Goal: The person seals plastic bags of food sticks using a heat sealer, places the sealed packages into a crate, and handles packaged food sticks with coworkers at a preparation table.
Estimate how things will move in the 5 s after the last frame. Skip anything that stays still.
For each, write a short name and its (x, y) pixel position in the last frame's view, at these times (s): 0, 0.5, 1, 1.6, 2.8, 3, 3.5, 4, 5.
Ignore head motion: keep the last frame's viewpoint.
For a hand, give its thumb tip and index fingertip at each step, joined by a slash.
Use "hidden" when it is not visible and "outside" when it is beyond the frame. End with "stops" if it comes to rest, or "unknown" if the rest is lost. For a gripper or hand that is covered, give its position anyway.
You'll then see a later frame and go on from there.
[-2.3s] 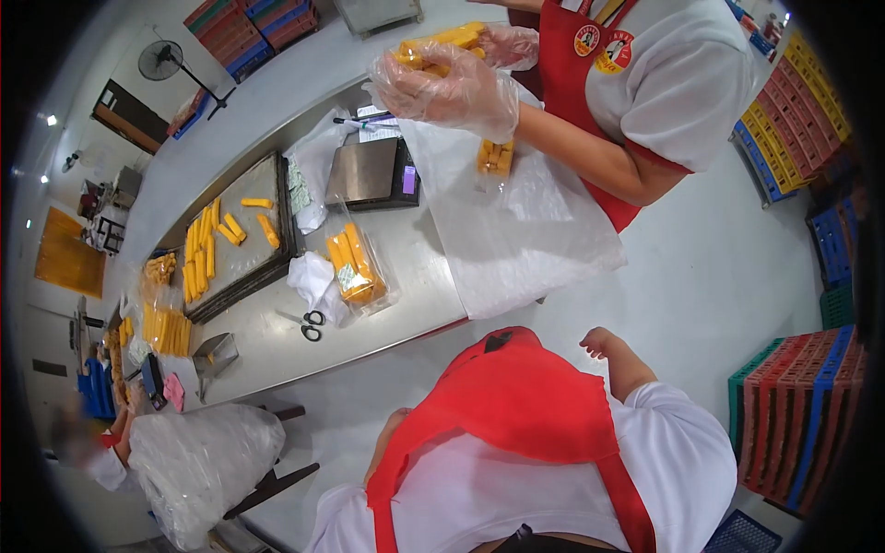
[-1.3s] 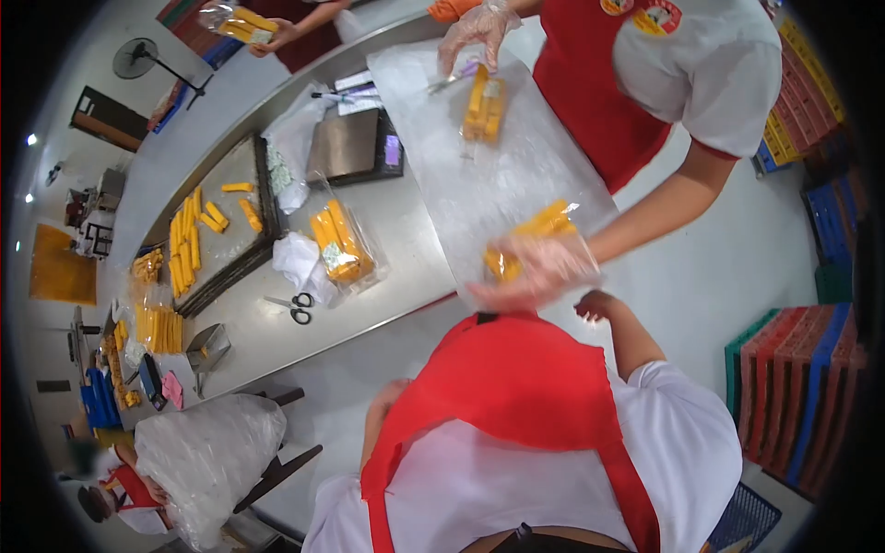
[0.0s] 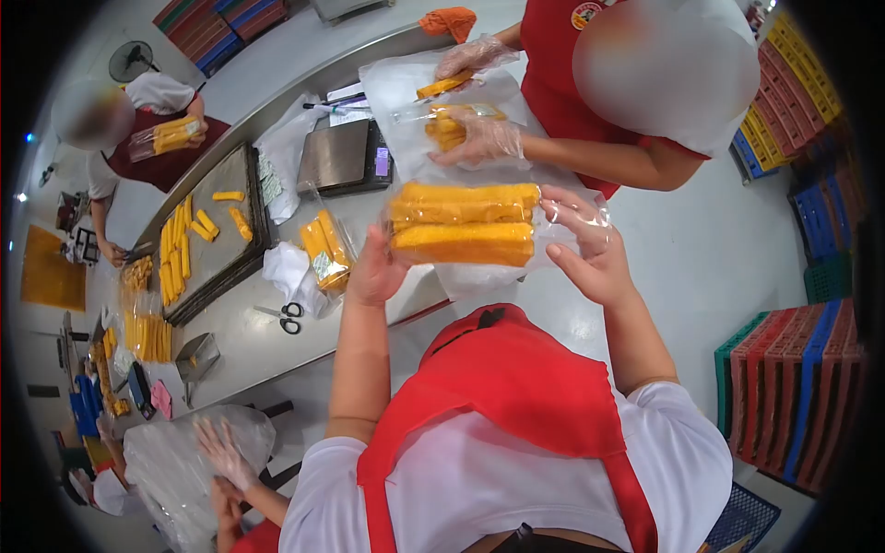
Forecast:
clear bag of yellow food sticks: (465, 224) (433, 255) (423, 257) (408, 170) (414, 152) (446, 156) (459, 184) (402, 203) (457, 272)
left hand: (367, 222)/(410, 188) (344, 263)/(359, 198) (342, 273)/(350, 208) (336, 197)/(315, 162) (444, 190)/(402, 137) (461, 209)/(393, 131) (444, 225)/(377, 147) (355, 224)/(394, 191) (459, 311)/(398, 241)
right hand: (549, 252)/(544, 208) (520, 314)/(496, 259) (513, 316)/(488, 260) (501, 195)/(483, 189) (477, 214)/(488, 131) (455, 223)/(460, 142) (449, 221)/(449, 153) (461, 201)/(453, 146) (465, 296)/(451, 232)

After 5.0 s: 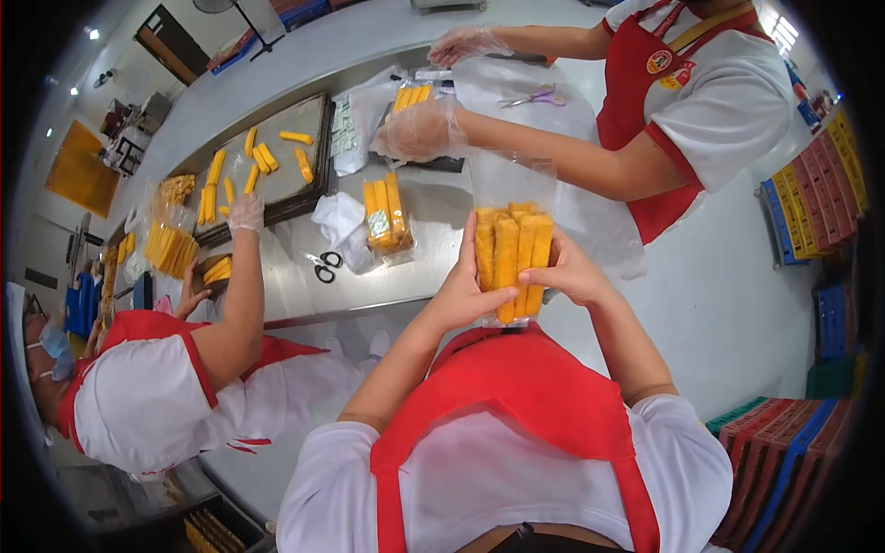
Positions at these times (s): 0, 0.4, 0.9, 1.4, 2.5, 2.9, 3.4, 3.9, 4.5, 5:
clear bag of yellow food sticks: (513, 257) (501, 256) (477, 258) (428, 260) (464, 243) (462, 264) stops
clear bag of yellow food sticks: (412, 101) (412, 101) (412, 101) (412, 101) (553, 180) (495, 151) (469, 204) (494, 218) (481, 220) (485, 226)
left hand: (513, 288)/(471, 211) (513, 290)/(461, 215) (491, 288)/(438, 231) (445, 283)/(395, 239) (466, 221)/(435, 203) (421, 182)/(460, 160) (393, 192)/(434, 185) (426, 191)/(447, 187) (420, 193)/(439, 190) (416, 202)/(435, 200)
right hand: (523, 274)/(521, 216) (523, 288)/(520, 215) (493, 283)/(484, 228) (517, 254)/(512, 241) (566, 170)/(598, 117) (543, 164)/(564, 134) (571, 223)/(556, 194) (545, 267)/(533, 211) (528, 273)/(509, 227) (524, 270)/(506, 222)

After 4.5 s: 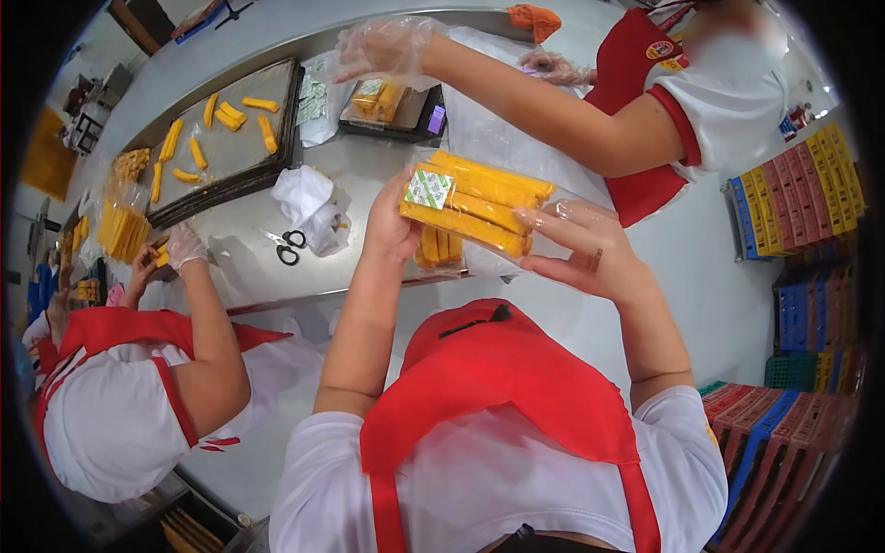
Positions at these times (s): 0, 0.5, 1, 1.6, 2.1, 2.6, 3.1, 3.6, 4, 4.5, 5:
clear bag of yellow food sticks: (476, 203) (481, 210) (499, 217) (501, 226) (518, 222) (500, 212) (491, 213) (483, 217) (454, 198) (480, 214) (432, 222)
left hand: (406, 169)/(426, 167) (400, 179)/(419, 177) (409, 187)/(431, 181) (432, 193)/(458, 186) (441, 191)/(462, 180) (417, 176)/(443, 167) (422, 188)/(430, 170) (406, 186)/(429, 162) (389, 198)/(391, 129) (422, 202)/(426, 153) (382, 220)/(405, 196)
right hand: (534, 266)/(523, 217) (529, 262)/(516, 210) (549, 270)/(532, 211) (558, 280)/(543, 225) (581, 286)/(566, 232) (559, 267)/(553, 213) (554, 278)/(552, 220) (543, 282)/(538, 230) (541, 276)/(539, 235) (557, 233)/(542, 207) (506, 240)/(478, 207)

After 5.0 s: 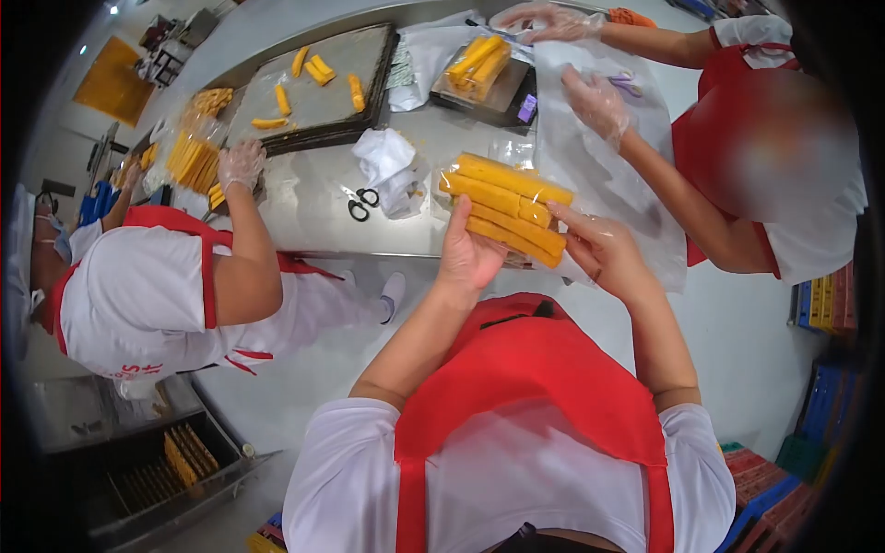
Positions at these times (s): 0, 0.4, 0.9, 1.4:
clear bag of yellow food sticks: (506, 207) (457, 212) (456, 210) (465, 200)
left hand: (458, 196)/(484, 177) (419, 207)/(437, 185) (412, 206)/(429, 182) (425, 196)/(440, 171)
right hand: (574, 242)/(553, 203) (510, 222)/(495, 194) (510, 227)/(499, 202) (518, 220)/(510, 197)

